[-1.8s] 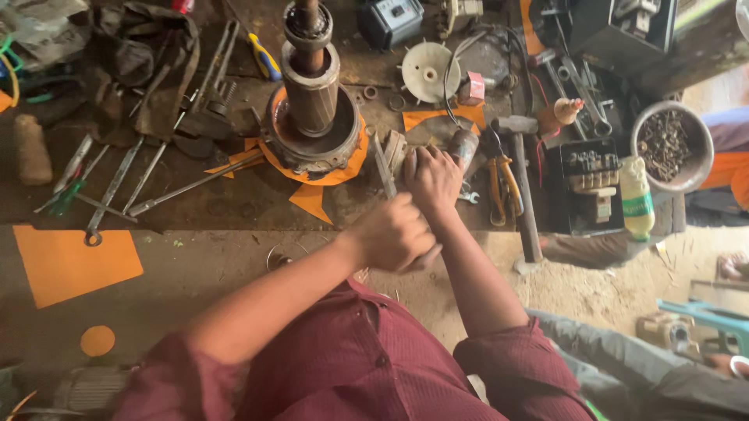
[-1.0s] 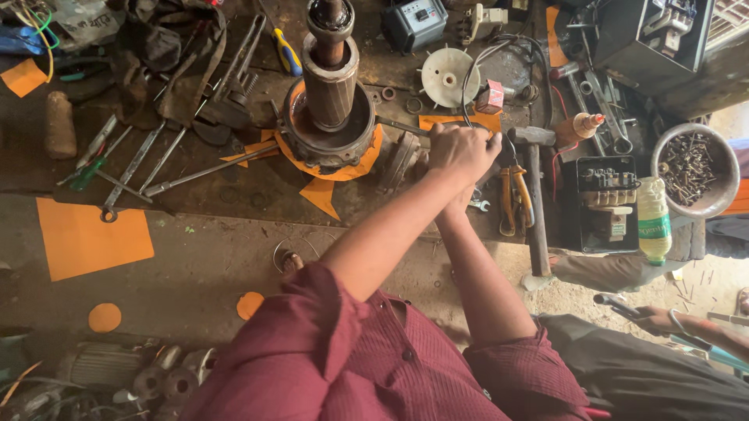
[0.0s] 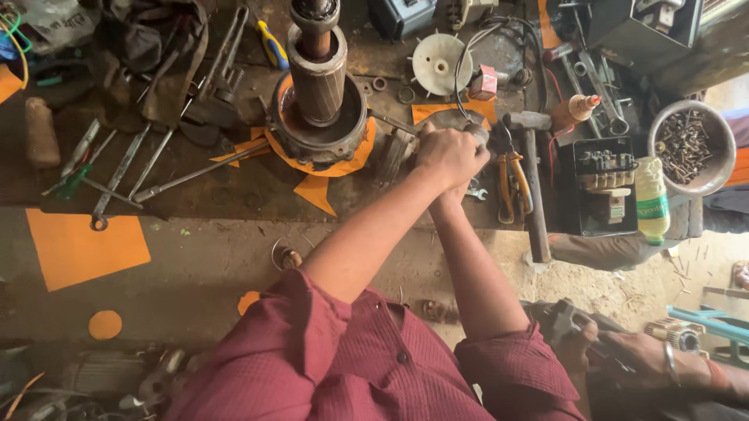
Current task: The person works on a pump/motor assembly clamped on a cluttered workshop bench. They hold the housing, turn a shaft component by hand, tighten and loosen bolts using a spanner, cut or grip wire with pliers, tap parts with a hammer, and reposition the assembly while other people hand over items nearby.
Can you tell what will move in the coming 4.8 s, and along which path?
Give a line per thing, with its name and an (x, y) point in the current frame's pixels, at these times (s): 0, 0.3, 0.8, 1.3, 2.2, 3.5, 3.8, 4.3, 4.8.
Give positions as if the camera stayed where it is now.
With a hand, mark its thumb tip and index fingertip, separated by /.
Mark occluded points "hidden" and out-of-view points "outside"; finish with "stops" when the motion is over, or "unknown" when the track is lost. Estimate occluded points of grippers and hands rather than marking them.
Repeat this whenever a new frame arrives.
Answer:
steel ring spanner: (398, 124) (402, 127) (403, 147) (403, 125) (423, 145) (423, 151) (446, 145) (427, 208) (355, 223)
T-handle socket wrench: (201, 172) (201, 172) (201, 172) (201, 172) (201, 172) hidden hidden hidden (130, 151)
left hand: (485, 150)/(470, 157) (485, 155)/(469, 159) (481, 178)/(464, 183) (480, 152)/(463, 159) (265, 111)/(229, 47) (345, 111)/(328, 29) (282, 121)/(284, 97) (275, 165)/(282, 141) (231, 165)/(242, 150)
right hand: (421, 146)/(429, 136) (417, 147)/(423, 139) (421, 156)/(429, 150) (419, 164)/(428, 141) (448, 169)/(450, 160) (432, 166)/(438, 157) (455, 174)/(465, 164) (420, 229)/(426, 228) (365, 247)/(368, 237)

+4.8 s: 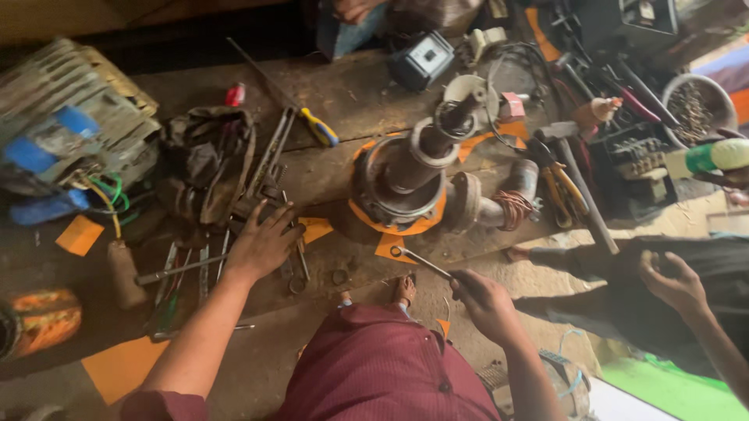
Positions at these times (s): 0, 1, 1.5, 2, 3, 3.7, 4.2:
steel ring spanner: (426, 263) (275, 256) (275, 256) (275, 256) hidden hidden hidden
long yellow and blue screwdriver: (307, 115) (307, 115) (307, 115) (307, 115) (319, 188) (590, 190) (551, 144)
dark cloth tool bag: (205, 158) (205, 158) (214, 155) (204, 207) (219, 200) (219, 200) (197, 186)
red-handled screwdriver: (235, 96) (235, 96) (235, 96) (254, 158) hidden hidden hidden
left hand: (295, 242)/(299, 226) (176, 240)/(155, 228) (270, 128)/(217, 110) (241, 195)/(234, 165) (338, 234)/(326, 206) (320, 170)/(301, 152) (289, 170)/(254, 144)
right hand: (454, 287)/(451, 276) (418, 278)/(413, 259) (426, 274)/(422, 253) (432, 274)/(430, 257) (463, 292)/(438, 269) (610, 273)/(587, 239) (567, 175)/(570, 164)

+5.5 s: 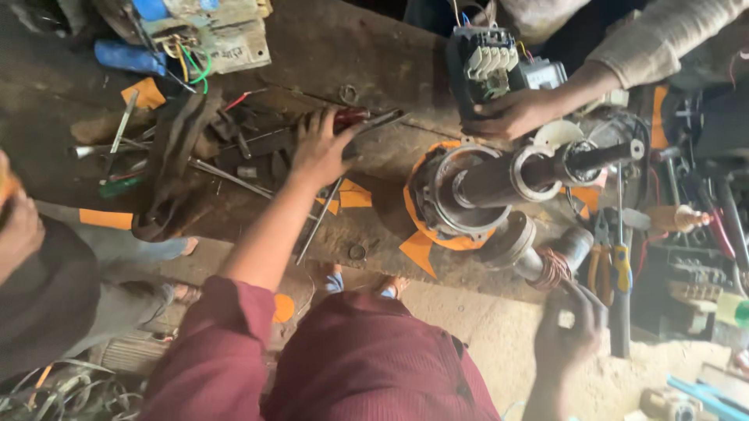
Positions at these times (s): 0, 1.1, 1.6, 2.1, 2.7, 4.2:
ribbed motor housing with blue capacitor: (205, 26) (205, 26) (205, 26) (205, 26) (205, 26) (374, 89)
red-handled screwdriver: (346, 117) (301, 146) stops
left hand: (360, 160)/(361, 123) (305, 204)/(301, 183) (354, 157)/(336, 141) (346, 180)/(339, 155) (194, 122)/(184, 114) (342, 38)/(317, 14)
right hand: (552, 290)/(564, 281) (505, 298)/(519, 282) (536, 308)/(550, 294) (543, 303)/(548, 288) (368, 177)/(355, 166) (398, 204)/(394, 181)

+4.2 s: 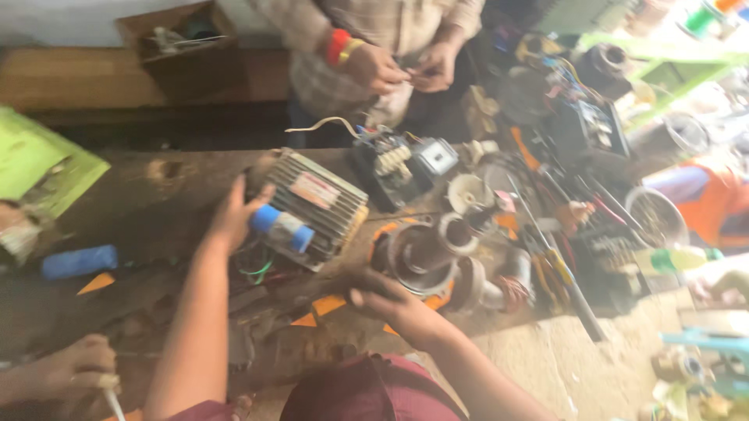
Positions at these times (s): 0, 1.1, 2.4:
left hand: (270, 187)/(242, 173) (455, 253)/(410, 243) (405, 205)/(405, 194)
right hand: (364, 299)/(353, 279) (521, 280)/(499, 280) (520, 283)/(498, 277)

